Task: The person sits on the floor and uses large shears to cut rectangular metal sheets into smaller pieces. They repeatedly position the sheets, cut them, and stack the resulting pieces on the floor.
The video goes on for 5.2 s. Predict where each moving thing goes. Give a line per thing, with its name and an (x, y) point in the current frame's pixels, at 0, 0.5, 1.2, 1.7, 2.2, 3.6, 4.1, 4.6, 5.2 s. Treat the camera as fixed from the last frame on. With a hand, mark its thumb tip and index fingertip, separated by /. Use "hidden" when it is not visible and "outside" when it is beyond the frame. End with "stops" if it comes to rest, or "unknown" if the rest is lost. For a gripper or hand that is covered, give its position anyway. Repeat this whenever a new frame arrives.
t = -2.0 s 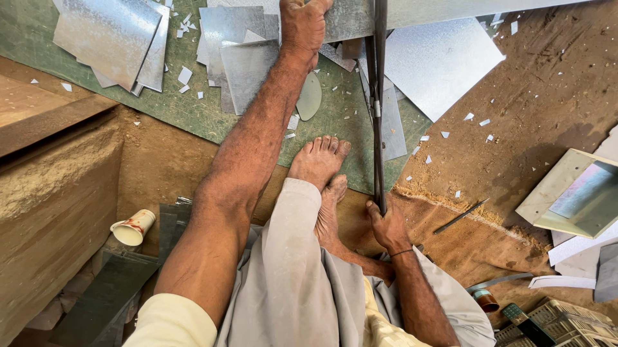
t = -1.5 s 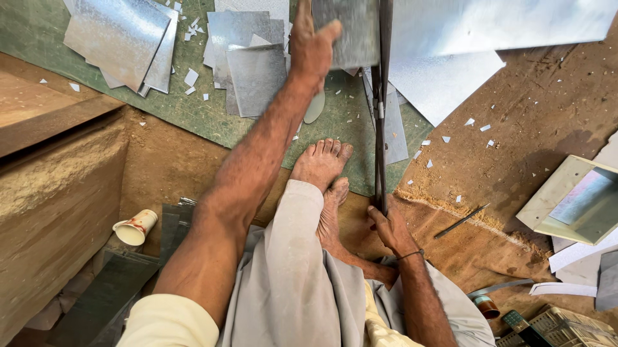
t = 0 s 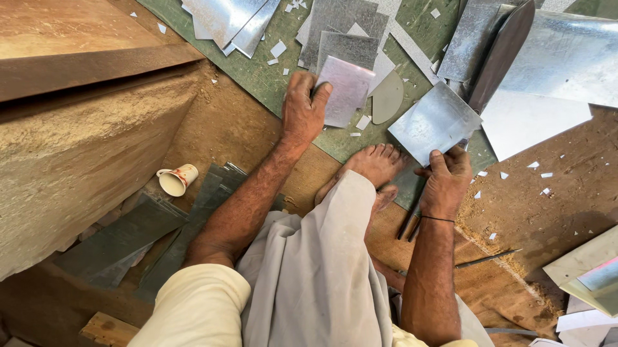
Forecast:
small scratched metal square: (435, 125) (440, 108) stops
stack of shiny metal squares: (343, 89) (350, 88) (391, 119) (402, 117) (387, 125) (411, 125) (404, 110) (368, 115) (379, 118)
left hand: (330, 86)/(321, 90) (343, 97)/(320, 78) (350, 124)/(349, 111) (357, 126)/(357, 112) (353, 111)/(361, 105) (373, 130)/(376, 100) (367, 119)/(371, 94) (355, 88)/(391, 91) (368, 95)/(398, 100)
right hand: (436, 151)/(448, 146) (368, 137)/(390, 114) (424, 144)/(427, 135) (428, 144)/(430, 144) (407, 153)/(401, 157) (429, 151)/(431, 144) (410, 146)/(417, 134) (348, 180)/(384, 127) (371, 164)/(410, 116)

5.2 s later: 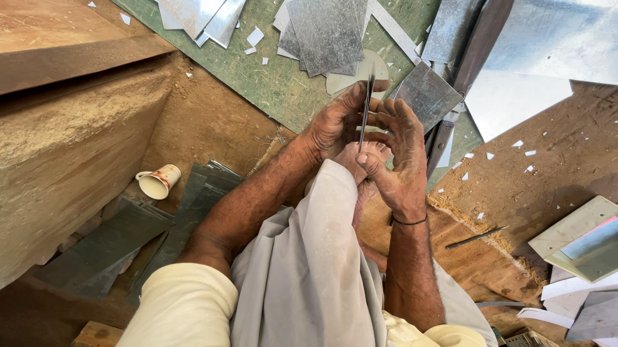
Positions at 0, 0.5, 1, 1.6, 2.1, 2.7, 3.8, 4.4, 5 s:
stack of shiny metal squares: (367, 108) (377, 111) (380, 106) (385, 104) (390, 104) (394, 98) (265, 38) outside (194, 1)
stack of mottled metal squares: (325, 35) (325, 35) (325, 35) (325, 35) (325, 35) (325, 35) (325, 35) (325, 35) (295, 16)
left hand: (354, 83)/(386, 85) (363, 83)/(386, 96) (364, 82)/(388, 84) (381, 115)/(386, 62) (378, 114)/(388, 68) (350, 109)/(402, 71) (277, 57)/(263, 41) (241, 18)/outside (297, 36)/(265, 4)
right hand: (361, 158)/(400, 103) (386, 145)/(406, 107) (359, 177)/(392, 110) (360, 179)/(403, 105) (353, 180)/(407, 110) (365, 147)/(381, 128) (370, 130)/(378, 114) (392, 133)/(397, 121) (377, 136)/(383, 123)

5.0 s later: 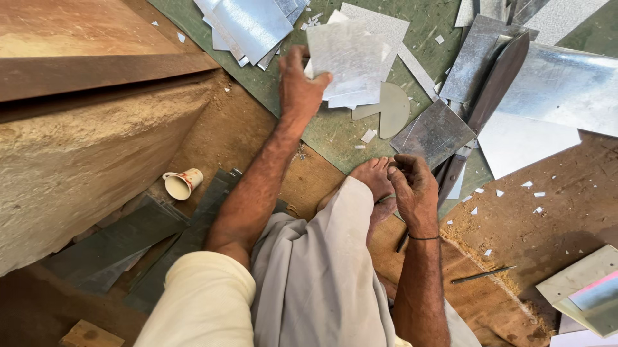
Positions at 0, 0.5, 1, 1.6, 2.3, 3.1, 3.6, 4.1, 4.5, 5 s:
stack of mottled metal squares: (346, 64) (375, 124) (394, 126) (383, 128) (394, 131) (418, 138) (407, 127) (416, 131) (410, 131) (395, 134)
left hand: (329, 77)/(305, 49) (340, 125)/(346, 105) (351, 134)/(349, 122) (346, 135)/(340, 121) (352, 133)/(348, 117) (320, 100)/(297, 73) (363, 116)/(367, 101) (363, 120)/(365, 108) (372, 130)/(377, 118) (386, 135)/(372, 89)
right hand: (392, 170)/(398, 159) (403, 161)/(401, 142) (410, 164)/(431, 147) (416, 153)/(420, 145) (422, 157)/(432, 146) (425, 161)/(444, 146) (449, 163)/(456, 156) (457, 166)/(479, 163) (436, 169)/(465, 157) (398, 177)/(418, 167)

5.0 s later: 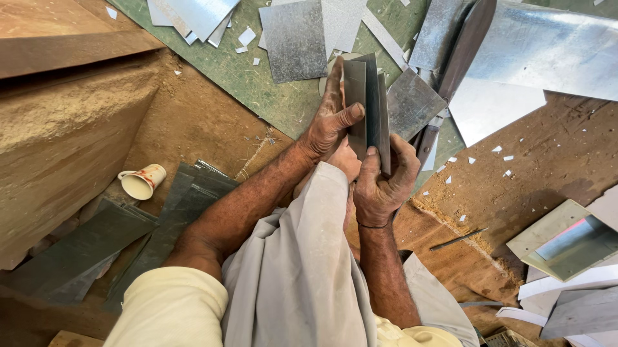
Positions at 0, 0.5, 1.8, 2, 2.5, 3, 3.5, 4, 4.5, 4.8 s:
stack of mottled metal squares: (367, 108) (363, 109) (381, 128) (392, 134) (398, 118) (395, 117) (387, 116) (381, 117) (362, 119) (367, 90)
left hand: (359, 108)/(341, 56) (361, 114)/(342, 52) (355, 131)/(379, 84) (371, 132)/(389, 86) (381, 133)/(394, 71) (379, 131)/(392, 67) (365, 125)/(389, 68) (366, 124)/(387, 67) (360, 105)/(378, 75) (354, 91)/(347, 65)
right hand: (375, 152)/(395, 140) (365, 151)/(381, 137) (347, 171)/(372, 131) (361, 164)/(384, 127) (374, 179)/(399, 116) (370, 170)/(403, 118) (380, 183)/(400, 122) (367, 182)/(393, 124) (356, 164)/(370, 132) (376, 131)/(383, 123)

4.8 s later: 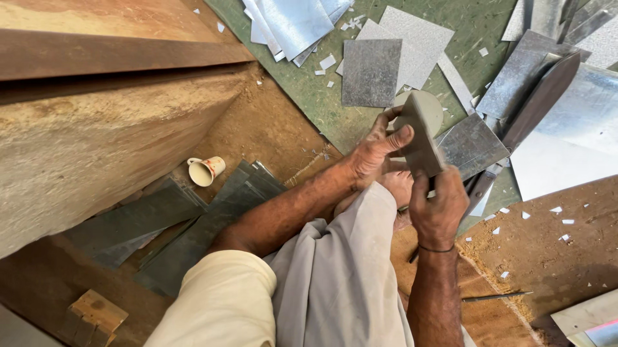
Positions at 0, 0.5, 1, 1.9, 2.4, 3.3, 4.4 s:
stack of mottled metal squares: (423, 133) (300, 22) (294, 19) stops
stack of textured metal squares: (384, 62) (384, 62) (384, 62) (436, 130) (459, 154) (441, 155) (421, 159)
left hand: (407, 132)/(402, 108) (284, 45)/(272, 33) (363, 95)/(331, 53) (397, 115)/(397, 80) (405, 137)/(406, 119) (404, 144)/(399, 116) (401, 144)/(403, 121)
right hand: (422, 171)/(430, 165) (418, 167)/(427, 154) (426, 178)/(435, 166) (457, 173)/(468, 153) (484, 184)/(486, 182) (470, 190)/(466, 178) (414, 183)/(420, 172)

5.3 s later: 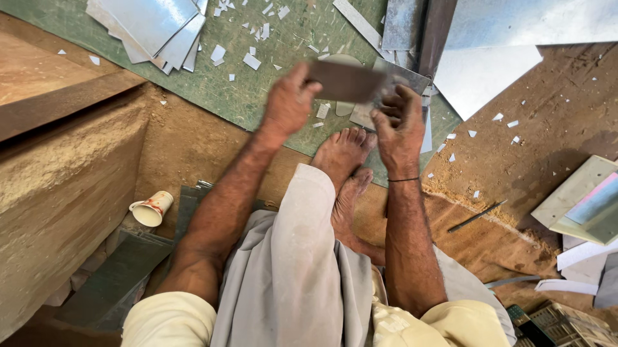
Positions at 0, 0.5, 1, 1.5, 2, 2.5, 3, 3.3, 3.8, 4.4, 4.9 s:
large dark metal shears: (425, 79) (425, 79) (425, 79) (438, 86) (477, 134) stops
long galvanized metal sheet: (533, 21) (533, 21) (533, 21) (533, 21) (526, 13) (494, 20) (420, 139) (418, 133) (410, 125) stops
small scratched metal square: (401, 89) (411, 90) (453, 99) (449, 109) (482, 151) outside (504, 115) (401, 97) (355, 93) (350, 90) (353, 85)
stack of textured metal squares: (345, 82) (294, 34) stops
left hand: (314, 85)/(314, 74) (313, 51)/(287, 17) (429, 45)/outside (434, 61)/(424, 23) (436, 46)/outside outside (353, 52)/(353, 55) (320, 74)/(323, 78) (317, 100)/(319, 85) (325, 109)/(320, 78) (327, 110)/(322, 81)
right hand: (380, 112)/(396, 95) (383, 121)/(435, 96) (415, 128)/(421, 131) (404, 120)/(412, 117) (427, 173)/(431, 172) (469, 170)/(483, 155) (433, 140)/(438, 123) (383, 125)/(383, 116) (351, 134)/(365, 99) (352, 128)/(362, 102) (351, 126)/(362, 105)

